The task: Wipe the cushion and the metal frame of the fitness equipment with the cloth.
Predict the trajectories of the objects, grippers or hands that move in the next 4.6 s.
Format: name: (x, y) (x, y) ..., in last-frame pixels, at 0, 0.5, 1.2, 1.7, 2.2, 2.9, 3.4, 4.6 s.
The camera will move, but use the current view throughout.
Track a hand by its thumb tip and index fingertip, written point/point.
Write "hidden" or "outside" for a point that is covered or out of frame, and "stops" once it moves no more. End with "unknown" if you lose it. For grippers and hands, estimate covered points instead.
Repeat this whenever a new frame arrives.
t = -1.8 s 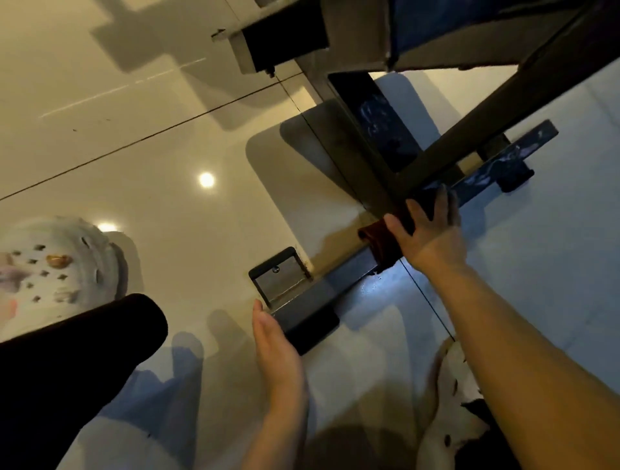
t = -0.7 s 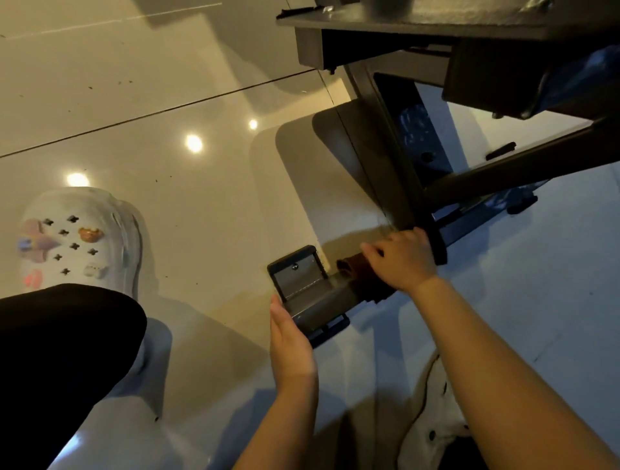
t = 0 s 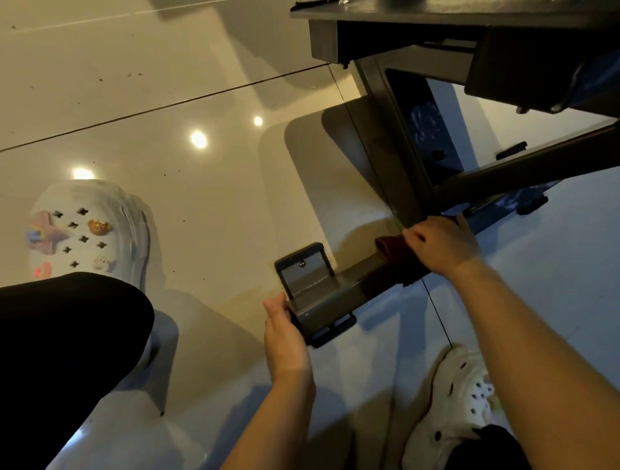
dark red cloth: (412, 247) (332, 296) (353, 288) (404, 254) (371, 288) (452, 236) (324, 330) (386, 294)
left hand: (263, 299)/(283, 287) (255, 300)/(283, 294) (255, 306)/(275, 299) (262, 302)/(279, 290) (304, 288)/(295, 275) (325, 309)/(336, 315) (274, 356)/(271, 339) (309, 319)/(306, 312)
right hand: (406, 227)/(416, 252) (297, 291)/(303, 303) (320, 276)/(316, 287) (399, 235)/(395, 234) (334, 273)/(405, 278) (431, 223)/(479, 220) (293, 328)/(360, 312) (363, 284)/(419, 272)

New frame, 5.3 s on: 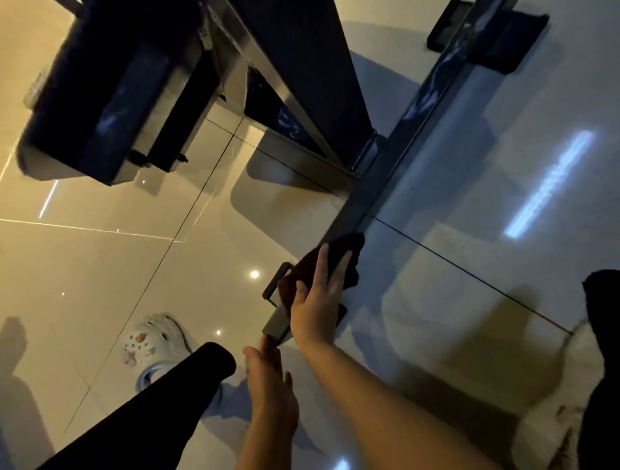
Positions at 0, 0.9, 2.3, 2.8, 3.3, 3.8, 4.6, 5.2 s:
dark red cloth: (320, 271) (284, 376) (120, 116) (123, 137) (172, 70) (121, 159) (100, 166) (103, 173)
left hand: (247, 345)/(270, 328) (254, 399)/(244, 387) (59, 153)/(3, 162) (42, 155)/(37, 137) outside outside outside/(4, 124) outside/(5, 132)
right hand: (299, 279)/(330, 244) (305, 353)/(289, 299) (104, 97)/(125, 26) (85, 159)/(99, 121) (133, 66)/(152, 46) (99, 160)/(97, 132) (89, 180)/(90, 148) (88, 191)/(84, 165)

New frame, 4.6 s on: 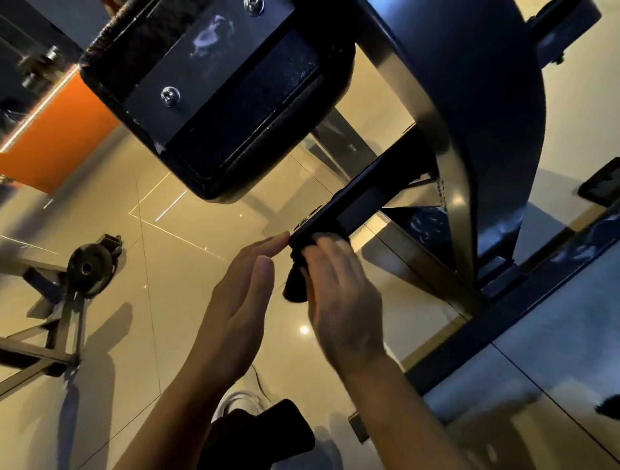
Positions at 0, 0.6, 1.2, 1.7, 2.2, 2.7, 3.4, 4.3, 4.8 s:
dark red cloth: (315, 257) (313, 261) (331, 285) (396, 391) (471, 354) (468, 208) (454, 218) (436, 230) (455, 271)
left hand: (264, 257)/(292, 230) (269, 261)/(289, 234) (307, 300)/(300, 274) (370, 328)/(402, 337) (418, 323)/(419, 277) (446, 182)/(427, 187) (483, 192)/(426, 194) (484, 209)/(428, 198) (481, 260)/(436, 252)
right hand: (307, 266)/(311, 242) (302, 273)/(301, 251) (337, 301)/(334, 270) (407, 334)/(367, 292) (468, 306)/(457, 288) (465, 181)/(455, 173) (501, 178)/(448, 135) (479, 148)/(423, 98) (489, 242)/(479, 230)

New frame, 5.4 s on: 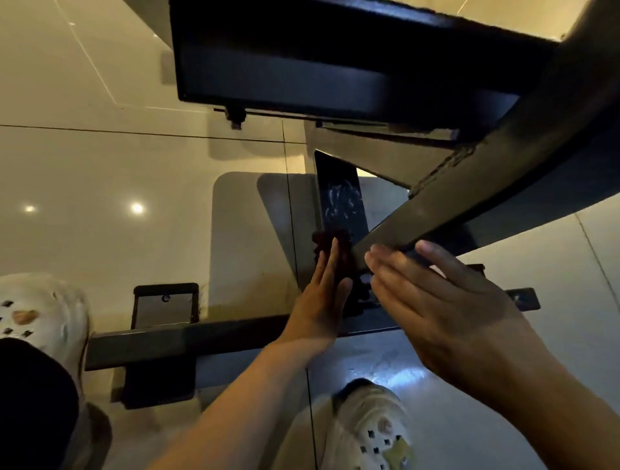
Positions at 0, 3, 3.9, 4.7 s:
dark red cloth: (336, 262) (324, 220) (322, 209) (327, 222)
left hand: (349, 276)/(332, 239) (338, 226)/(335, 203) (339, 233)/(341, 218) (336, 250)/(345, 220)
right hand: (414, 284)/(386, 265) (348, 288)/(342, 263) (362, 285)/(363, 256) (362, 284)/(364, 255)

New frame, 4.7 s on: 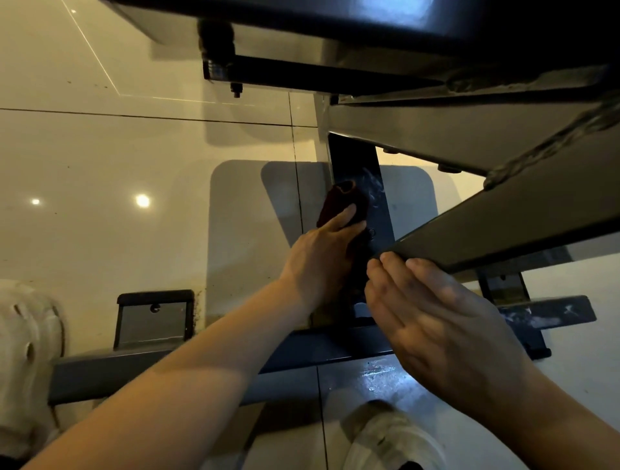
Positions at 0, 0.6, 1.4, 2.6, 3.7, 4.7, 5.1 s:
dark red cloth: (344, 218) (341, 216) (341, 216) (329, 206) (335, 240) (342, 261) (336, 312)
left hand: (355, 251)/(365, 215) (360, 239)/(365, 212) (359, 242)/(364, 219) (354, 212)/(328, 180) (341, 261)/(338, 223) (350, 272)/(356, 245) (333, 308)/(351, 279)
right hand: (394, 298)/(394, 260) (398, 296)/(395, 259) (399, 302)/(394, 258) (392, 296)/(390, 263) (392, 292)/(388, 262) (394, 298)/(383, 273) (445, 360)/(420, 315)

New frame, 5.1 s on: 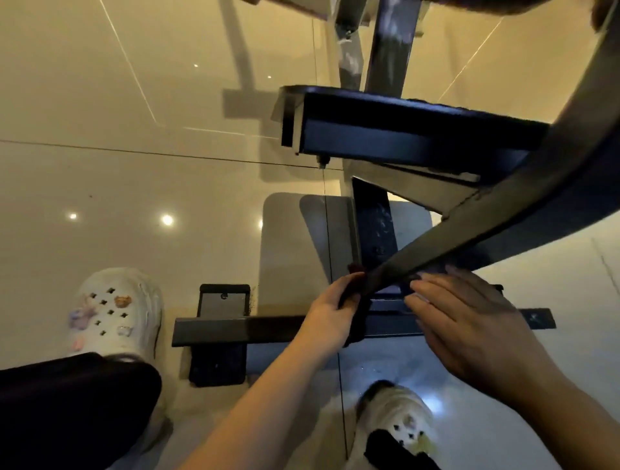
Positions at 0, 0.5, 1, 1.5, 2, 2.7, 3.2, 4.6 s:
dark red cloth: (358, 296) (547, 351) hidden hidden outside outside outside outside
left hand: (357, 293)/(369, 275) (568, 270)/(590, 164) unknown

